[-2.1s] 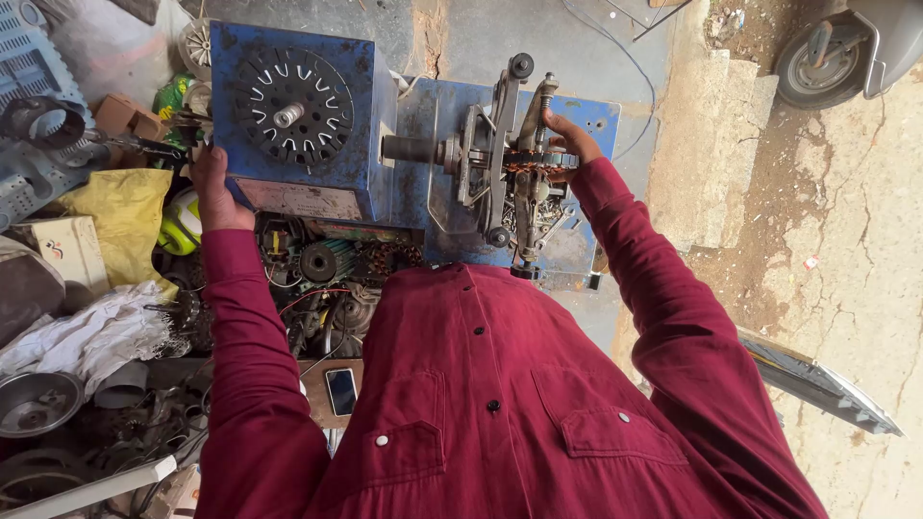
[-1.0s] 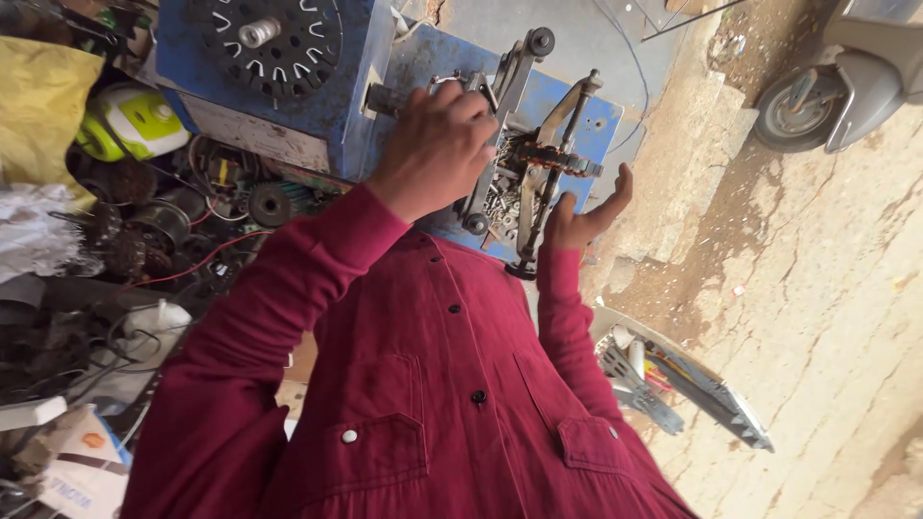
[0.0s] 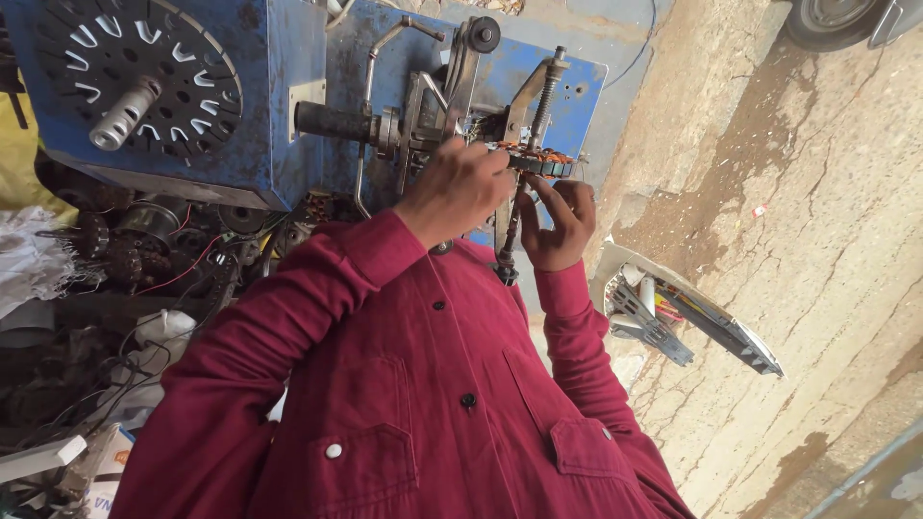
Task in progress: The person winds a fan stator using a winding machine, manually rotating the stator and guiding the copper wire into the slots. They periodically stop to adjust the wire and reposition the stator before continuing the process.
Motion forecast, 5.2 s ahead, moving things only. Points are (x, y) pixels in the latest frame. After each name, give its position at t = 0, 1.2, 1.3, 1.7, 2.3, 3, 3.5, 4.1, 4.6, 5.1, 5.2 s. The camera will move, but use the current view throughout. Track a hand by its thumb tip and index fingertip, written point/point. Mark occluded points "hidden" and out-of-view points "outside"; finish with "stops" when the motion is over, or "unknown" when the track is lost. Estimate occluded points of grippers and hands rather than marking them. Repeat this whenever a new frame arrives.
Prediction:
copper-wound fan stator: (535, 161) (552, 126) (552, 122) (525, 158) (516, 157) (531, 162) (525, 159) (517, 152) stops
left hand: (503, 189)/(493, 192) (552, 65)/(544, 75) (548, 61)/(541, 75) (545, 60)/(538, 65) (551, 84)/(568, 66) (46, 108)/(69, 108) (217, 231)/(199, 236) (351, 218)/(361, 219) (333, 209)/(334, 206) (59, 163)/(78, 113) (54, 148)/(83, 100)
right hand: (525, 194)/(530, 172) (556, 131)/(585, 108) (555, 129)/(587, 102) (550, 171)/(535, 149) (536, 169)/(522, 151) (586, 99)/(542, 99) (567, 99)/(537, 100) (555, 99)/(530, 99) (555, 94)/(531, 97) (548, 92)/(524, 93) (548, 92)/(524, 93)

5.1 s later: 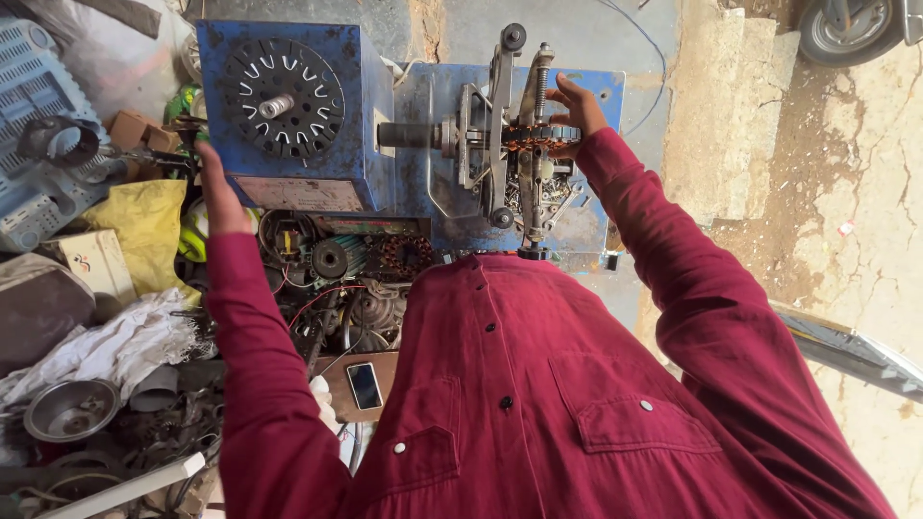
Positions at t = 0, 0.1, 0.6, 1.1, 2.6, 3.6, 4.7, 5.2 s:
left hand: (199, 153)/(212, 134) (198, 138)/(217, 121) (202, 132)/(216, 121) (200, 130)/(214, 120) (200, 131)/(218, 134) (196, 132)/(216, 153) (195, 132)/(219, 135) (196, 132)/(219, 150)
right hand: (560, 73)/(543, 91) (560, 73)/(543, 91) (552, 76)/(544, 88) (544, 87)/(550, 94) stops

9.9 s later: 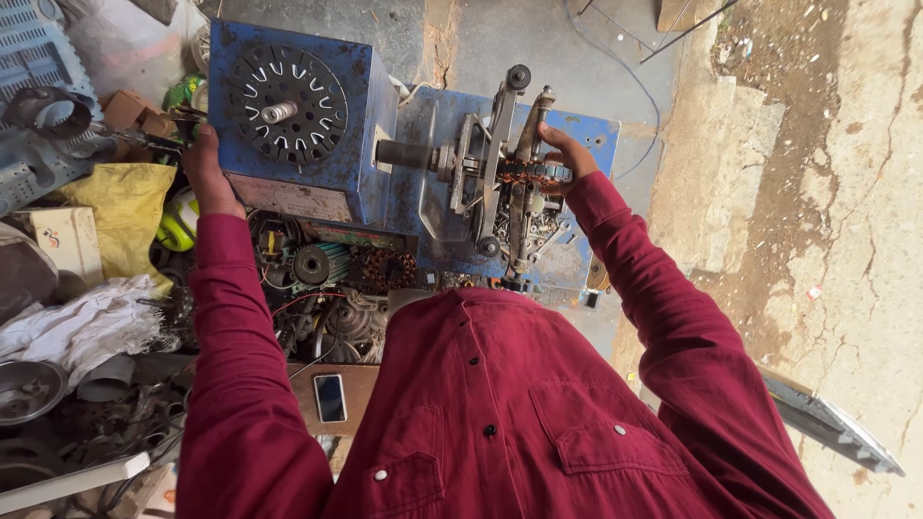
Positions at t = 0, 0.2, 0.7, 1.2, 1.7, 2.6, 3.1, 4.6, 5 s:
left hand: (204, 129)/(215, 130) (207, 133)/(219, 125) (211, 134)/(221, 137) (217, 130)/(226, 150) (213, 130)/(224, 140) stops

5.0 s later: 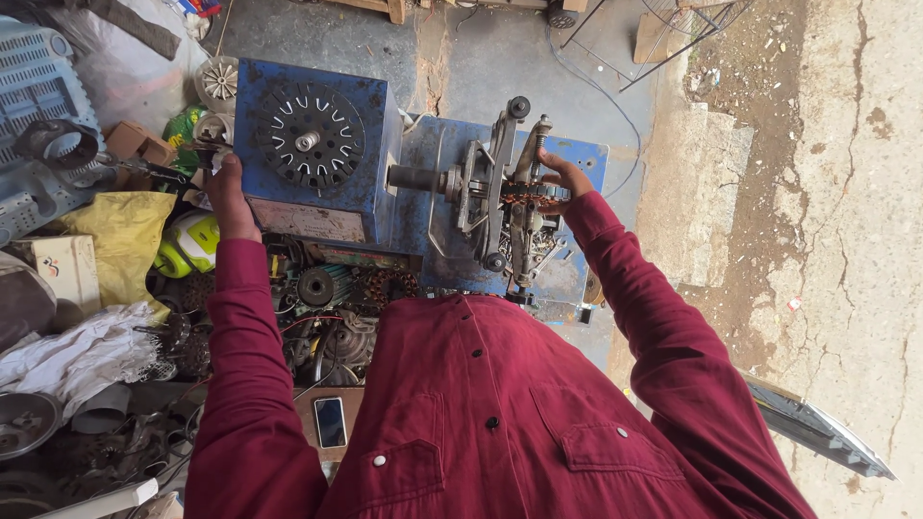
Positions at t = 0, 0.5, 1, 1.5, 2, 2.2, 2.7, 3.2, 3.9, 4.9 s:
copper-wound fan stator: (535, 195) (536, 192) (555, 194) (562, 191) (567, 180) (565, 178) (562, 183) (562, 193) (569, 199) (534, 194)
left hand: (228, 159)/(240, 168) (224, 153)/(231, 166) (489, 245)/(493, 224) (529, 214)/(533, 177) (568, 147)/(555, 148) (562, 163)/(549, 165) (545, 226)/(544, 225) (544, 152)/(540, 157) (547, 135)/(541, 142) (554, 129)/(565, 113)
right hand: (545, 152)/(543, 157) (563, 147)/(559, 152) (526, 201)/(573, 169) (553, 194)/(584, 170) (569, 186)/(572, 171) (585, 172)/(569, 172) (569, 180)/(572, 175) (555, 225)/(568, 207) (573, 203)/(588, 190) (549, 191)/(537, 183)

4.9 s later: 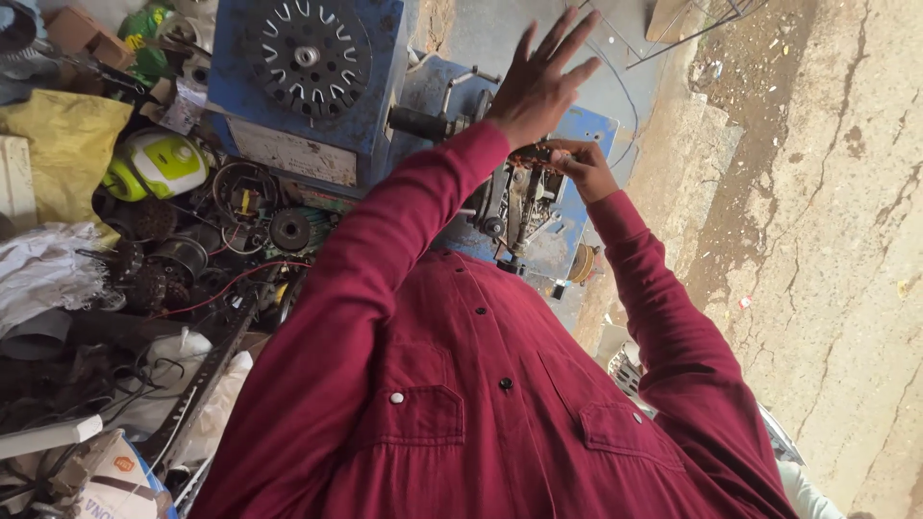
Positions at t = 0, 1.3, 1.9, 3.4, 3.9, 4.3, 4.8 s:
copper-wound fan stator: (537, 156) (534, 178) (533, 174) (532, 159) stops
left hand: (572, 86)/(587, 69) (354, 222)/(359, 236) (396, 230)/(388, 234) (295, 177)/(292, 182) (204, 40)/(217, 41) stops
right hand: (553, 154)/(541, 145) (561, 127)/(540, 138) (560, 125)/(539, 137) (557, 106)/(545, 116) (550, 111)/(552, 109) (549, 112)/(547, 109) (545, 116)/(546, 112)

